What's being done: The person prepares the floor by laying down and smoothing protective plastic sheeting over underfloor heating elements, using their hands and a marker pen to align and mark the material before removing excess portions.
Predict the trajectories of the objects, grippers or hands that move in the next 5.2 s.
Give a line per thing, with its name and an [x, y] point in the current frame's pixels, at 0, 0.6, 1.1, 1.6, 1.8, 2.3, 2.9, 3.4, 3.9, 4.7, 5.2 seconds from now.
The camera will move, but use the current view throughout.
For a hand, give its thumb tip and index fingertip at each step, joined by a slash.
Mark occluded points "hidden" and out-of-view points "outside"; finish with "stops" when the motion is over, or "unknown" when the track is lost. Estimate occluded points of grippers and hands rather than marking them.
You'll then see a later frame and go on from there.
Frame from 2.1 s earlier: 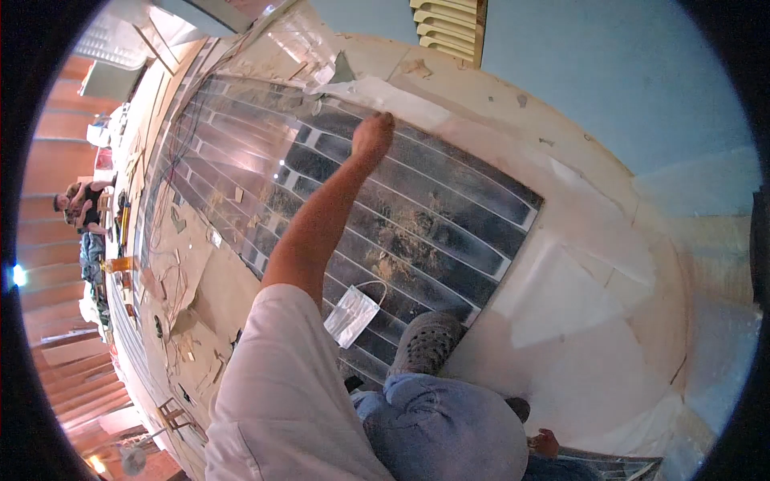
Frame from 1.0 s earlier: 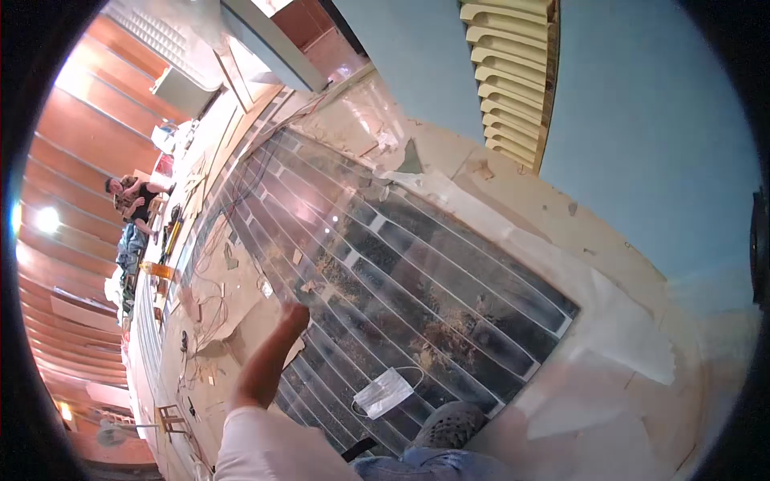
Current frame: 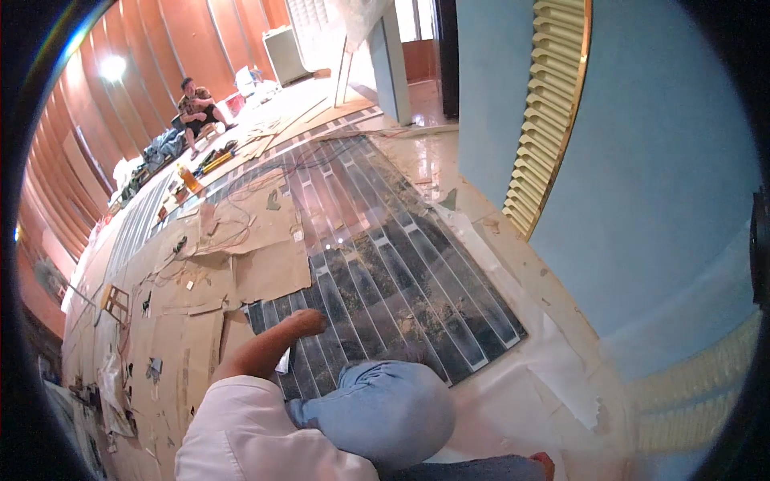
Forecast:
red marker pen: hidden hidden hidden [462, 316] [445, 294] [439, 235] [478, 216] [455, 234] stops
translucent plastic sheet: [511, 289] [511, 289] [494, 283] [463, 259] [452, 264] [479, 271] [451, 242] [453, 237] [455, 238] [464, 232] [460, 224]
dark green scrap: [450, 200] [450, 200] [450, 200] [450, 200] [450, 200] [412, 207] [324, 211] [324, 211] hidden hidden hidden
small flat wood piece: hidden [405, 170] [405, 170] [405, 170] [405, 170] [405, 170] [405, 170] [405, 170] [414, 174] [430, 182] [426, 134]
torn brown cardboard scrap: [491, 225] [491, 225] [491, 225] [491, 225] [491, 225] [491, 225] [471, 213] [436, 171] [436, 171] [436, 166] [434, 134]
left hand: [318, 331]/[317, 327] [386, 225]/[387, 223] [423, 207]/[423, 206] [387, 196]/[391, 191] [368, 216]/[373, 214] [405, 209]/[414, 206] [379, 210]/[382, 205] [430, 197]/[434, 191] [409, 179]/[411, 173] [428, 180]/[428, 181] [425, 163]/[427, 159]
right hand: [534, 463]/[532, 462] [541, 429]/[545, 429] [529, 379]/[534, 381] [462, 313]/[468, 314] [445, 293]/[448, 292] [440, 236]/[442, 233] [469, 213]/[475, 220] [453, 232]/[456, 228] stops

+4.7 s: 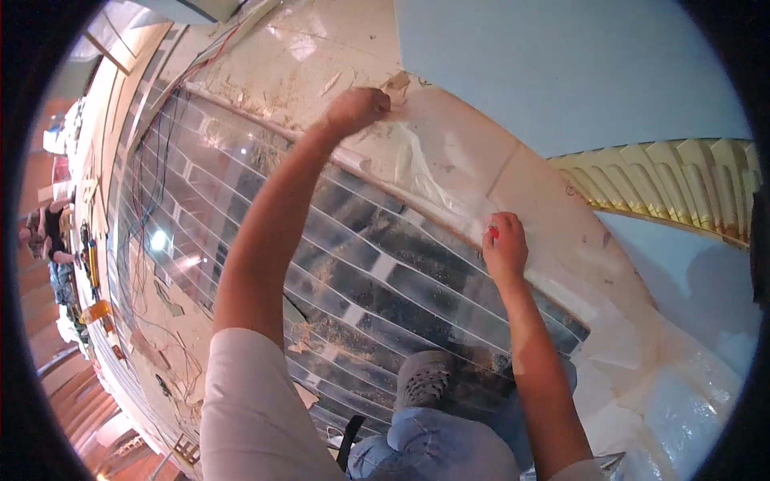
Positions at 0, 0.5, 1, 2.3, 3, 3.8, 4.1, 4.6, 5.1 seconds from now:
red marker pen: [492, 234] [483, 225] [469, 218] [527, 244] [566, 352] hidden hidden hidden [570, 367]
translucent plastic sheet: [493, 186] [485, 176] [481, 175] [451, 175] [470, 180] [478, 182] [473, 177] [478, 173] [475, 171]
small flat wood piece: [391, 111] [326, 8] stops
torn brown cardboard scrap: [396, 87] [357, 15] stops
left hand: [384, 111]/[385, 107] [357, 71]/[354, 60] [350, 73]/[341, 58] [346, 168]/[344, 160] [349, 179]/[346, 168] [350, 151]/[350, 146] [345, 153]/[344, 149] [343, 153]/[342, 151] [339, 157]/[339, 154]
right hand: [491, 232]/[494, 220] [481, 228]/[491, 215] [474, 223]/[477, 207] [530, 240]/[533, 216] [566, 355]/[572, 339] [566, 373]/[571, 364] [570, 368]/[573, 358] stops

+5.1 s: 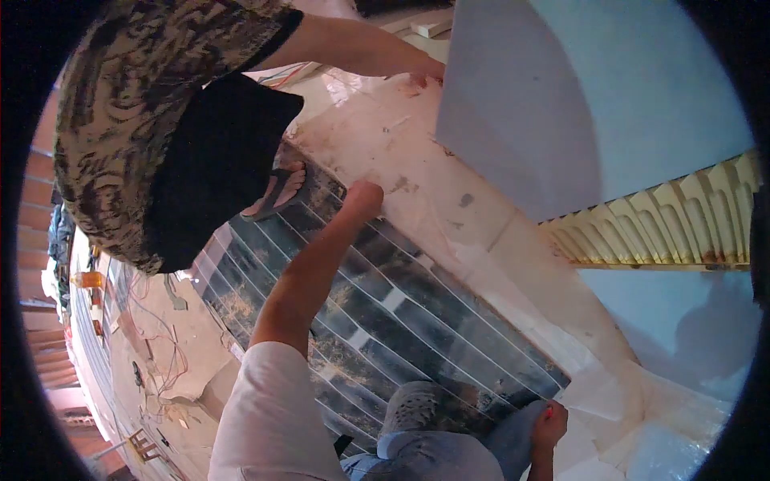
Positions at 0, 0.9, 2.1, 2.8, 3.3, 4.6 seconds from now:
red marker pen: [550, 411] [408, 211] [382, 206] [376, 210] [391, 198] [402, 150]
translucent plastic sheet: [481, 234] [460, 216] [450, 188] [416, 165] [408, 162] [405, 196]
left hand: [372, 204]/[373, 201] [367, 223]/[372, 203] [374, 238]/[382, 218] [372, 239]/[381, 220] [432, 284]/[440, 275] [441, 270]/[444, 265]
right hand: [550, 410]/[551, 403] [406, 211]/[403, 207] [385, 212]/[383, 208] [384, 213]/[379, 212] [376, 212]/[376, 210] [397, 149]/[401, 148]

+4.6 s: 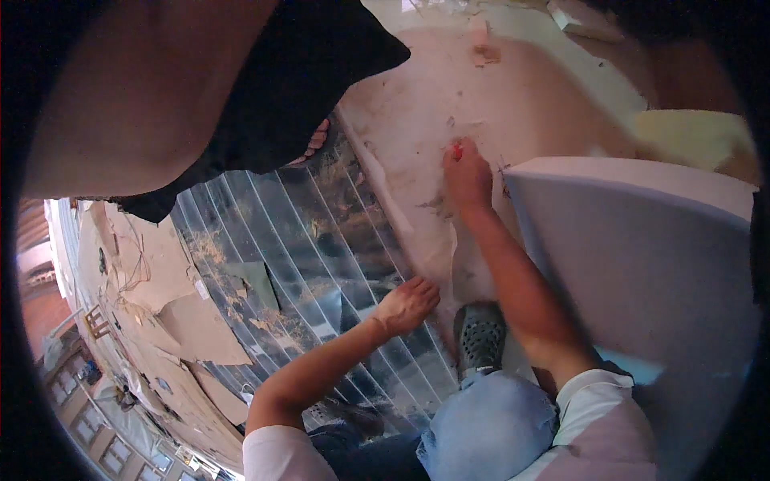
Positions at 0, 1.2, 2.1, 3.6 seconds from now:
red marker pen: [458, 153] [380, 149] [448, 197] hidden
translucent plastic sheet: [433, 228] [457, 257] [463, 194] [454, 259]
left hand: [429, 306]/[434, 299] [392, 242]/[397, 223] [409, 252]/[412, 242] [322, 342]/[322, 335]
right hand: [453, 150]/[458, 148] [375, 161]/[368, 159] [442, 197]/[441, 199] unknown

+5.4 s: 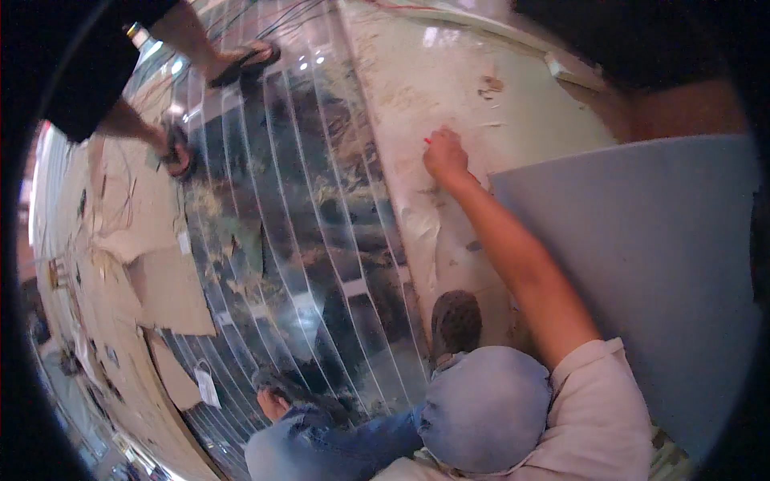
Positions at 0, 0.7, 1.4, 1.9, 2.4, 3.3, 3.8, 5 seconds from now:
red marker pen: [438, 152] [358, 207] [264, 241] [223, 239] [237, 261] [483, 161] [391, 212] [502, 475]
translucent plastic sheet: [436, 228] [430, 234] [430, 234] [430, 234] [430, 234] [430, 234] [428, 248] [486, 379]
dark green scrap: [249, 247] [249, 247] [232, 259] [205, 245] [165, 270] stops
left hand: [283, 394]/[274, 388] [281, 395]/[274, 388] [284, 399]/[277, 392] [286, 396]/[280, 389] [289, 385]/[286, 377] [307, 370]/[303, 361] [299, 390]/[294, 381] outside
right hand: [436, 148]/[439, 140] [337, 214]/[321, 208] [240, 278]/[218, 240] [184, 244]/[188, 243] [207, 289]/[208, 282] [486, 200]/[484, 196] [404, 231]/[397, 223] outside

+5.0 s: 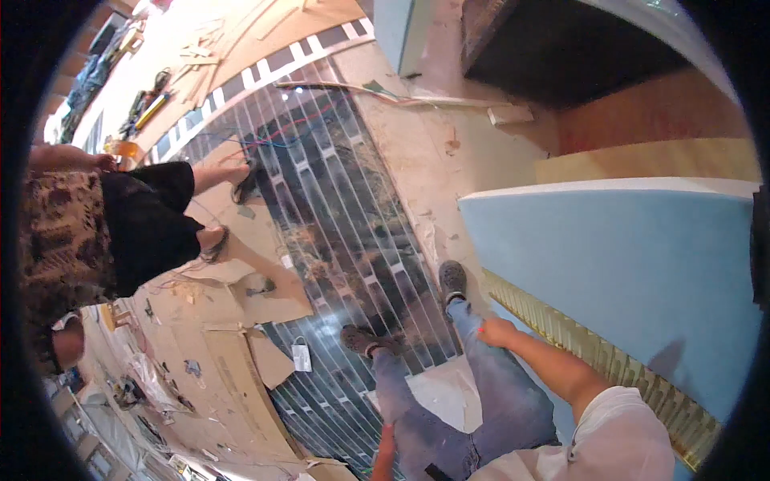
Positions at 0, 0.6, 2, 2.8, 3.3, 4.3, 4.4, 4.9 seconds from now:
red marker pen: [480, 327] [488, 374] [286, 271] [284, 437] [223, 440] outside outside outside
left hand: [391, 427]/[394, 424] [303, 437]/[307, 434] [463, 451]/[460, 442] [450, 462]/[450, 456] outside/[391, 475] outside outside outside
right hand: [481, 335]/[489, 335] [482, 383]/[487, 383] [267, 300]/[274, 297] [283, 441]/[284, 432] [229, 440]/[231, 437] outside outside outside/[298, 480]

